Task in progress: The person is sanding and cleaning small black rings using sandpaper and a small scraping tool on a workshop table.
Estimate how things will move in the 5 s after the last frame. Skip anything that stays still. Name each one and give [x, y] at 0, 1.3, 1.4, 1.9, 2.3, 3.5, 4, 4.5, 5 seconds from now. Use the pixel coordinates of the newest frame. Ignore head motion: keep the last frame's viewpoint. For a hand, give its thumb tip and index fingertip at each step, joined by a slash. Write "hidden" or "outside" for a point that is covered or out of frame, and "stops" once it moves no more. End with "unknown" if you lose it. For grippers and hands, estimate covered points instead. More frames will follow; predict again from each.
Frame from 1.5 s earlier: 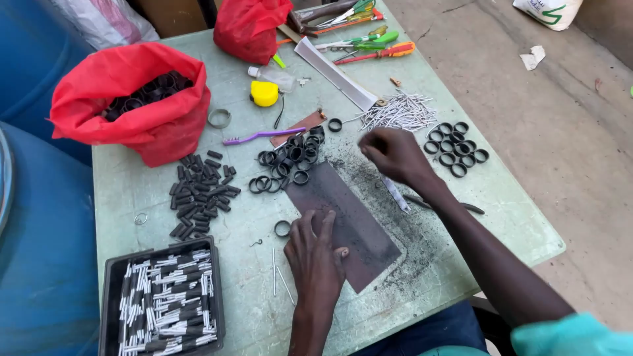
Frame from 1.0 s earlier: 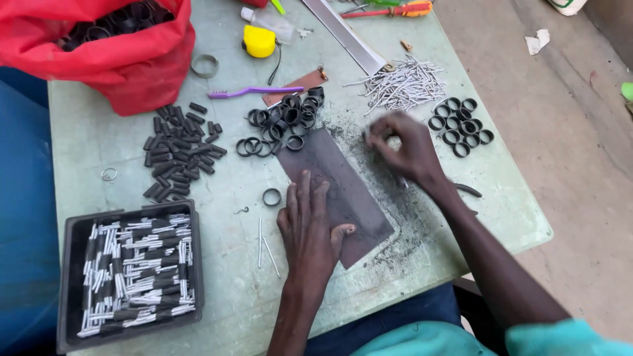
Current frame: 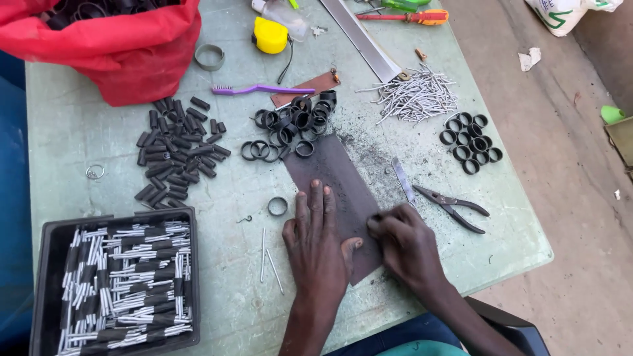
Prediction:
small black ring: [374, 224] [338, 154] [359, 198] [349, 175] [340, 153] [363, 209] [321, 153] [321, 152] [330, 153]
right hand: [370, 229]/[373, 232] [339, 159]/[338, 167] [368, 212]/[362, 198] [378, 226]/[362, 203] [337, 151]/[340, 143] [365, 209]/[358, 198] [323, 153]/[322, 156] [327, 151]/[328, 160] [323, 148]/[327, 159]

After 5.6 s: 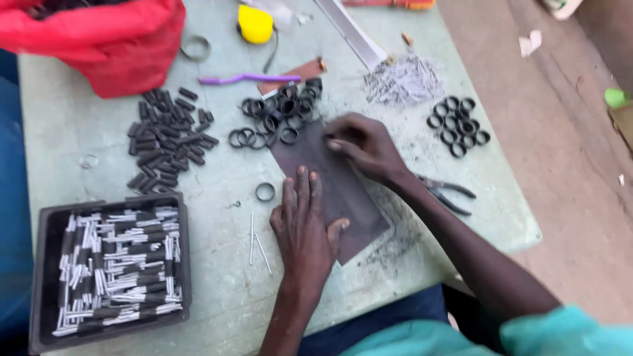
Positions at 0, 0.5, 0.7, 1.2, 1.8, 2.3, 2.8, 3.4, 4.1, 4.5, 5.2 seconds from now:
small black ring: [329, 137] [364, 161] [349, 178] [341, 194] hidden hidden hidden hidden hidden [352, 142] [343, 196]
right hand: [327, 142]/[325, 130] [378, 151]/[357, 146] [344, 183]/[343, 170] [346, 198]/[339, 199] [350, 211]/[355, 211] [355, 211]/[367, 209] [355, 194]/[375, 210] [308, 137]/[314, 136] [353, 196]/[369, 212] [357, 137]/[345, 126] [346, 197]/[341, 195]

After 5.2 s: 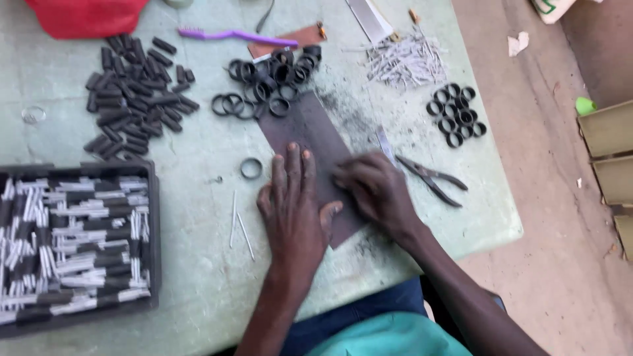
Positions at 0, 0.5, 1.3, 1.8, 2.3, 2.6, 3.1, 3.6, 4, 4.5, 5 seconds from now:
small black ring: [339, 178] hidden hidden [340, 159] [325, 126] [361, 188] [359, 172] [357, 154] [352, 158] [339, 169] [337, 173]
small metal scraping blade: [386, 146] [386, 146] [386, 146] [386, 146] [386, 146] [386, 146] [386, 146] [386, 146] [381, 136] [371, 132] [372, 133]
left hand: [341, 207]/[308, 154] [338, 202]/[305, 151] [340, 202]/[309, 152] [341, 203]/[309, 152] [347, 207]/[315, 155] [343, 205]/[314, 154] [342, 204]/[316, 157] [361, 179]/[360, 124] [362, 168]/[355, 138] [350, 187]/[338, 156] [343, 187]/[323, 145]
right hand: [341, 180]/[337, 177] [347, 158]/[351, 166] [319, 103]/[309, 82] [345, 166]/[347, 149] [326, 123]/[327, 114] [365, 187]/[365, 194] [355, 171]/[349, 161] [344, 153]/[348, 145] [375, 145]/[385, 139] [379, 147]/[376, 135] [385, 142]/[387, 142]

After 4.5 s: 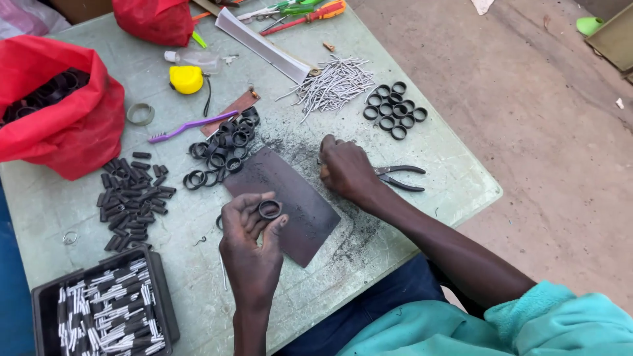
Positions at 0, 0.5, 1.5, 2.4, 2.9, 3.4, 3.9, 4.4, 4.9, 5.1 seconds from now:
small black ring: [269, 209] [272, 212] [279, 217] [271, 209] [277, 208] [281, 213] [278, 214] [281, 218] [284, 210] [282, 215]
small metal scraping blade: [321, 158] [318, 160] hidden [290, 203] [297, 197] [304, 199] [303, 204] [308, 202] [306, 199] [317, 202]
left hand: [286, 219]/[262, 199] [282, 220]/[251, 195] [292, 220]/[278, 202] [269, 211]/[268, 195] [266, 212]/[273, 200] [267, 214]/[277, 199] [259, 212]/[280, 198] [260, 207]/[281, 199] [278, 210]/[284, 199] [265, 210]/[291, 209]
right hand: [332, 168]/[326, 159] [329, 164]/[336, 162] [289, 217]/[293, 226] [291, 201]/[286, 202] [285, 197]/[284, 198] [288, 202]/[289, 204] [288, 206]/[287, 208] [291, 203]/[291, 203] [291, 200]/[290, 198] [287, 203]/[289, 202]

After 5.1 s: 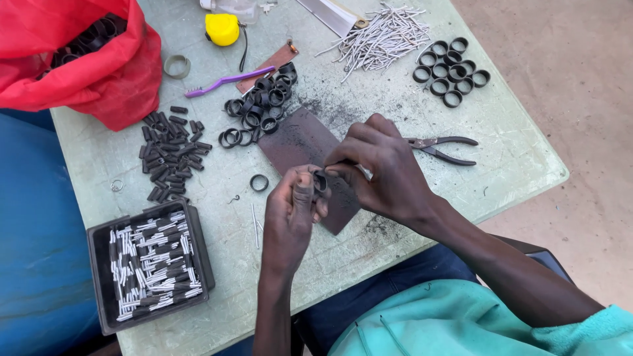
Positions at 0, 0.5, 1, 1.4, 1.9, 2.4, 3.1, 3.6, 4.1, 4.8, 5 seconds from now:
small black ring: [319, 181] [317, 185] [313, 176] [321, 181] [320, 176] [316, 172] [317, 177] [299, 192] [308, 199] [322, 176] [319, 172]
small metal scraping blade: [358, 170] [342, 167] [325, 164] [328, 165] [333, 167] [338, 168] [349, 168] [339, 173] [337, 199] [353, 173] [349, 163]
left hand: [302, 175]/[328, 175] [295, 177]/[329, 182] [331, 184]/[308, 157] [337, 187]/[318, 161] [320, 179]/[322, 165] [315, 181]/[313, 155] [298, 177]/[310, 156] [300, 179]/[310, 156] [308, 180]/[311, 170] [308, 178]/[314, 159] [303, 176]/[313, 156]
right hand: [326, 169]/[327, 168] [324, 168]/[322, 169] [324, 163]/[318, 166] [331, 180]/[329, 190] [328, 168]/[330, 169] [337, 167]/[333, 174] [328, 170]/[328, 172] [329, 167]/[326, 170] [315, 209]/[316, 196] [334, 199]/[334, 179] [351, 151]/[345, 164]

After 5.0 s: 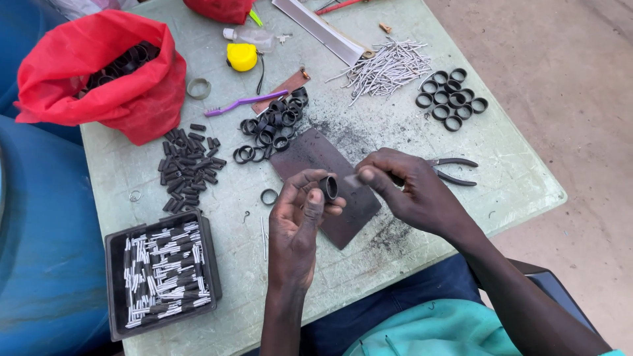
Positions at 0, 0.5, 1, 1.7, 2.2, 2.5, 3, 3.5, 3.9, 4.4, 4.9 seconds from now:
small black ring: [328, 188] [332, 192] [328, 191] [324, 187] [327, 201] [326, 197] [327, 195] [329, 202] [331, 191] [330, 199] [322, 198]
small metal scraping blade: [356, 180] [347, 192] [342, 191] [343, 190] [341, 190] [354, 181] [352, 185] [350, 189] [352, 193] [357, 184] [348, 182]
left hand: [313, 191]/[323, 173] [325, 197]/[329, 177] [321, 196]/[328, 178] [318, 194]/[323, 172] [311, 196]/[333, 188] [305, 195]/[323, 179] [314, 195]/[326, 179] [315, 199]/[331, 185] [325, 198]/[323, 169] [311, 194]/[333, 185] [300, 194]/[333, 185]
right hand: [358, 170]/[352, 181] [342, 179]/[347, 192] [344, 180]/[350, 194] [344, 183]/[345, 193] [330, 183]/[336, 186] [336, 177]/[339, 182] [334, 182]/[339, 186] [334, 185]/[341, 191] [337, 182]/[341, 191] [333, 182]/[343, 186] [347, 175]/[349, 185]

